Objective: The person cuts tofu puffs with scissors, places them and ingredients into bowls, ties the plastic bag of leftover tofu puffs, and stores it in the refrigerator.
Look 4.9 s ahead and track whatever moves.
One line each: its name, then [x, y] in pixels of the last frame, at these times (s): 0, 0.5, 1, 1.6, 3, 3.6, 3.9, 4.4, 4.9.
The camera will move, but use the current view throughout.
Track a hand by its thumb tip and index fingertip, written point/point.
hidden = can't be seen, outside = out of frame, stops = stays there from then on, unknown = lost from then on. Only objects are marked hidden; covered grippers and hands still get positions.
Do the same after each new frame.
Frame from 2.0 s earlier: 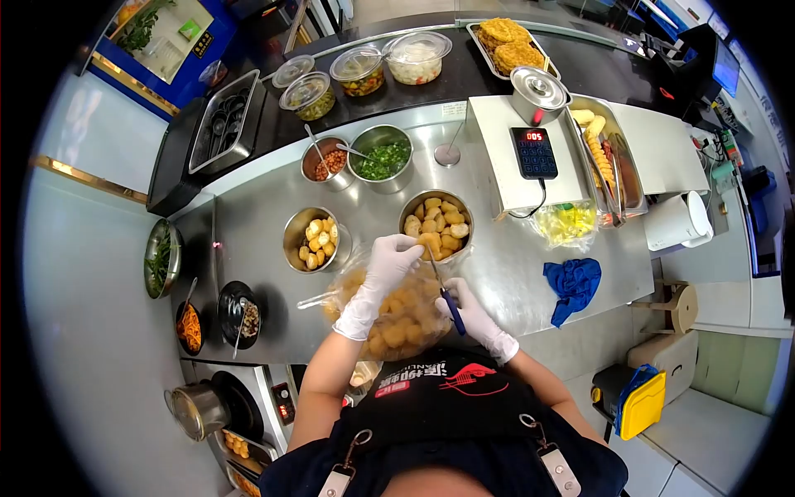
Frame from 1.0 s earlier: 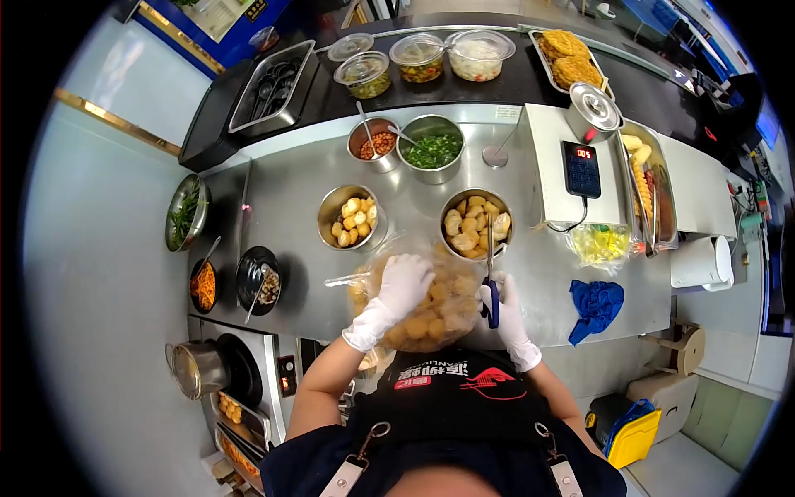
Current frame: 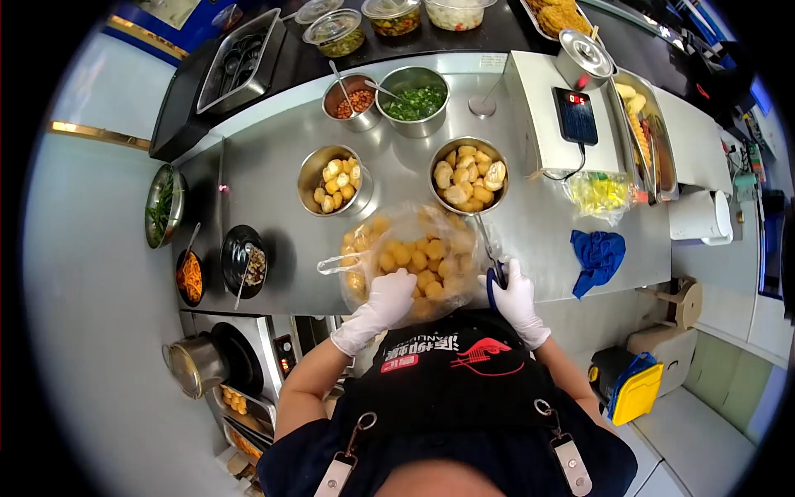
blue-handled scissors: [492, 261] [500, 257] [476, 256] [474, 242] [511, 238] [488, 260] [488, 253] [490, 238] [522, 234]
golden tofu puff: hidden [435, 232] [462, 182] [465, 189] hidden hidden hidden hidden hidden
golden tofu puff: hidden hidden hidden hidden [438, 237] [469, 181] [479, 195] [471, 191] hidden
left hand: [412, 301]/[409, 285] [426, 238]/[426, 236] [454, 188]/[454, 188] [457, 197]/[459, 200] [437, 241]/[435, 225] [461, 185]/[457, 176] [467, 198]/[468, 191] [466, 191]/[466, 185] [345, 171]/[341, 163]
right hand: [485, 277]/[504, 262] [488, 271]/[503, 250] [466, 270]/[476, 255] [466, 252]/[471, 238] [503, 247]/[505, 237] [477, 275]/[487, 251] [479, 265]/[485, 245] [486, 252]/[485, 244] [520, 239]/[515, 241]

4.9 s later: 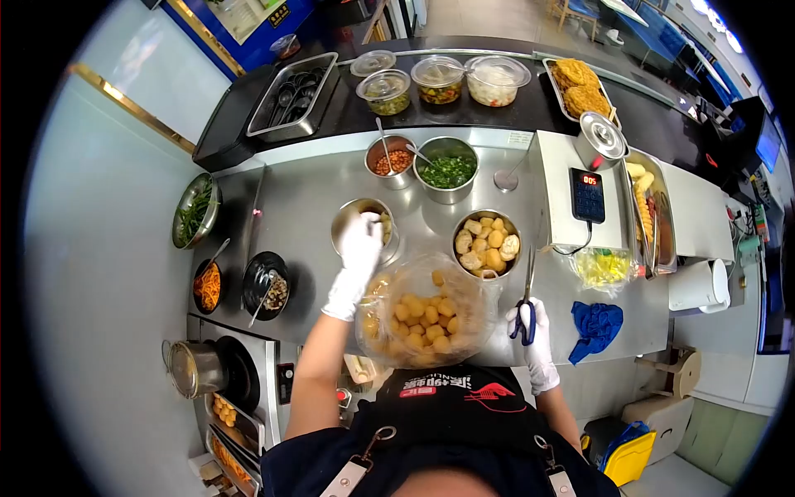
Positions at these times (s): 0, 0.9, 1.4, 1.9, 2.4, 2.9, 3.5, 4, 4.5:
blue-handled scissors: [527, 301] [537, 306] [598, 334] [594, 349] [606, 359] [601, 341] [595, 352] [595, 335] [606, 363]
blue cloth: [595, 328] [595, 328] [595, 328] [595, 328] [605, 328] [613, 329] [602, 326] [609, 330] [600, 326]
left hand: [380, 225]/[377, 217] [336, 228]/[334, 215] [336, 222]/[334, 208] [460, 223]/[452, 209] [597, 317]/[599, 310] [602, 325]/[601, 319] [599, 293]/[597, 294] [601, 323]/[596, 323] [595, 299]/[589, 299]
right hand: [524, 305]/[520, 306] [525, 311]/[543, 309] [586, 339]/[606, 343] [585, 352]/[598, 360] [617, 367]/[603, 359] [613, 351]/[597, 342] [610, 366]/[591, 354] [589, 351]/[611, 345] [599, 377]/[616, 376]

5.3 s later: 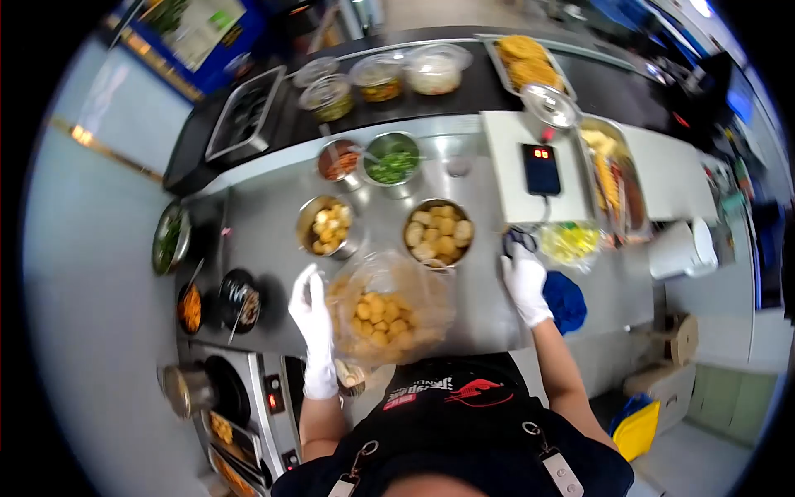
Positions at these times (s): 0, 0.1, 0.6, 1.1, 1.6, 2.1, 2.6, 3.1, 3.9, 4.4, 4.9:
steel bowl with dark shredded mushrooms: [328, 226] [328, 226] [327, 223] [359, 215] [374, 214] [376, 210] [352, 203] [375, 206] [366, 203] [378, 211] [357, 206]
handful of tofu puffs: hidden hidden hidden hidden hidden hidden hidden hidden [356, 205] [370, 204] [387, 202]
left hand: [316, 278]/[315, 267] [283, 269]/[280, 263] [305, 238]/[296, 242] [318, 232]/[312, 233] [334, 228]/[327, 228] [338, 222]/[331, 223] [319, 219]/[311, 222] [338, 220]/[330, 220] [330, 219]/[323, 221] [340, 226]/[333, 228] [321, 222]/[315, 224]
right hand: [506, 257]/[515, 250] [494, 259]/[503, 249] [385, 233]/[387, 205] [347, 227]/[331, 192] [369, 219]/[350, 199] [367, 208]/[356, 196] [439, 219]/[444, 204] [390, 201]/[391, 198] [415, 214]/[408, 197] [369, 221]/[355, 214] [395, 217]/[390, 192]

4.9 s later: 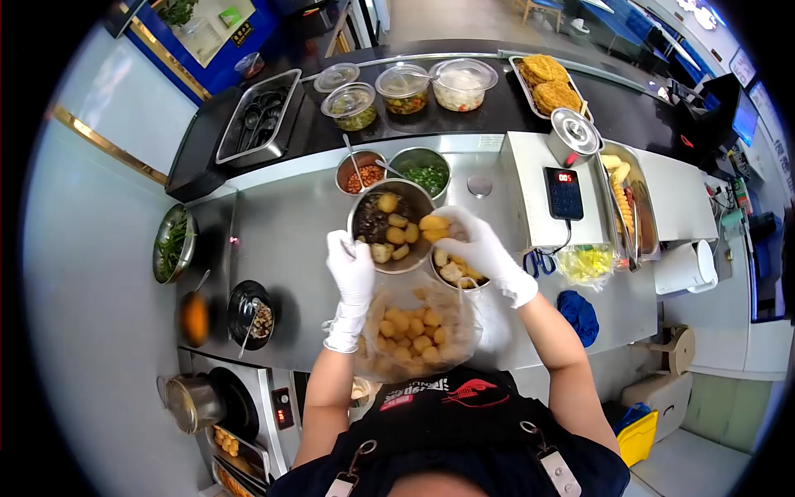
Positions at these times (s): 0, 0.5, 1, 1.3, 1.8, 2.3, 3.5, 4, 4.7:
steel bowl with dark shredded mushrooms: [394, 226] [390, 225] [414, 230] [412, 231] [409, 230] [402, 231] [407, 238] [384, 231] [416, 233]
left hand: [357, 242]/[352, 244] [352, 243]/[347, 245] [377, 247]/[371, 249] [376, 245]/[370, 248] [370, 246]/[364, 249] [365, 245]/[360, 247] [368, 253]/[363, 256] [348, 248]/[343, 252] [376, 246]/[371, 249]
right hand: [440, 242]/[436, 217] [451, 232]/[450, 213] [411, 237]/[407, 229] [418, 240]/[411, 229] [409, 253]/[387, 245] [420, 242]/[410, 236] [395, 256]/[388, 251] [477, 238]/[472, 222] [417, 248]/[415, 237]

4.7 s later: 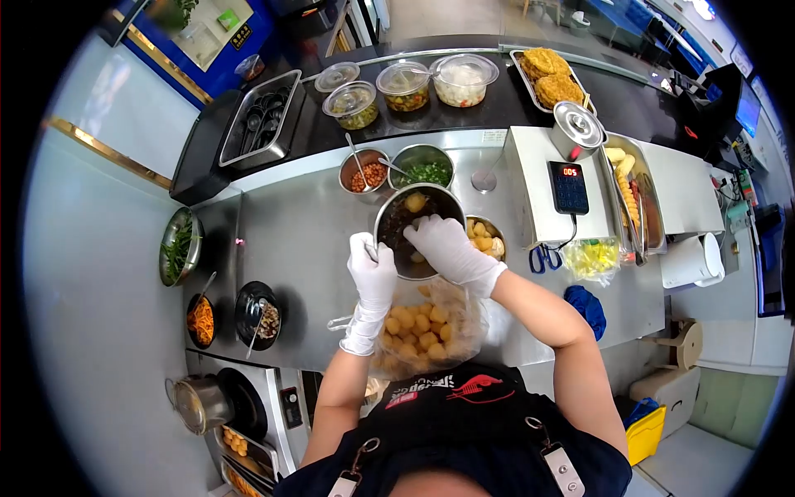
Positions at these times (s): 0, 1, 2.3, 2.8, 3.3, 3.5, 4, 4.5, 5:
steel bowl with dark shredded mushrooms: [420, 231] [401, 230] [419, 233] [420, 233] [413, 233] [401, 229] [402, 230] [419, 237] [414, 234]
left hand: [380, 245]/[374, 247] [365, 245]/[359, 246] [381, 248]/[375, 251] [382, 246]/[376, 249] [375, 248]/[370, 249] [365, 245]/[359, 249] [363, 247]/[359, 249] [379, 251]/[374, 254] [377, 248]/[371, 248]
right hand: [421, 246]/[418, 235] [454, 230]/[448, 222] [423, 229]/[411, 207] [427, 247]/[417, 226] [427, 240]/[420, 232] [454, 231]/[450, 214] [479, 221]/[480, 208] [421, 257]/[418, 255] [431, 253]/[429, 251]

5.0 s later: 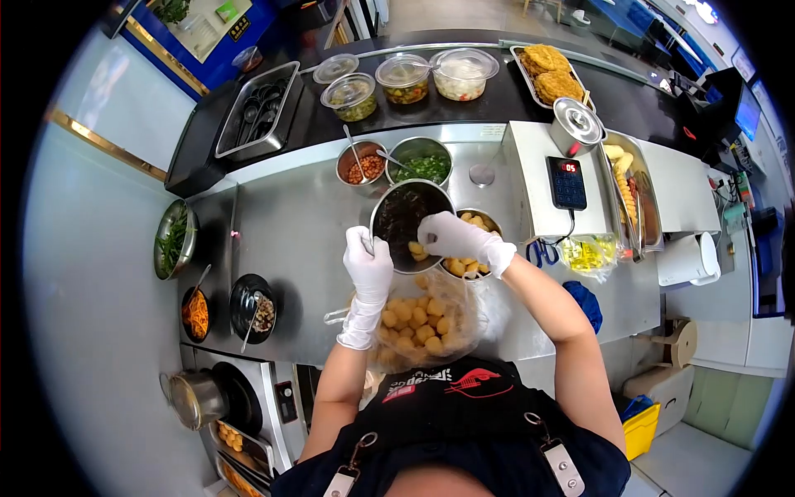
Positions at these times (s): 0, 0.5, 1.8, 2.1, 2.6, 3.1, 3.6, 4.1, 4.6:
clear plastic bag of tofu puffs: [419, 321] [419, 321] [419, 321] [419, 321] [419, 321] [419, 321] [385, 369] [383, 439] [374, 374]
steel bowl with dark shredded mushrooms: [412, 226] [417, 232] [408, 225] [410, 231] [349, 225] [348, 241] stops
left hand: [375, 240]/[370, 240] [378, 243]/[373, 243] [366, 241]/[361, 241] [369, 245]/[364, 246] [325, 251]/[317, 254] [341, 277]/[337, 281] [278, 351]/[294, 354] [340, 383]/[363, 362] [600, 366]/[589, 359]
right hand: [429, 245]/[427, 244] [420, 254]/[419, 254] [423, 243]/[419, 238] [422, 249]/[419, 242] [484, 235]/[487, 224] [485, 293]/[487, 259] [394, 317]/[387, 313] [448, 340]/[419, 256] [426, 401]/[385, 354]

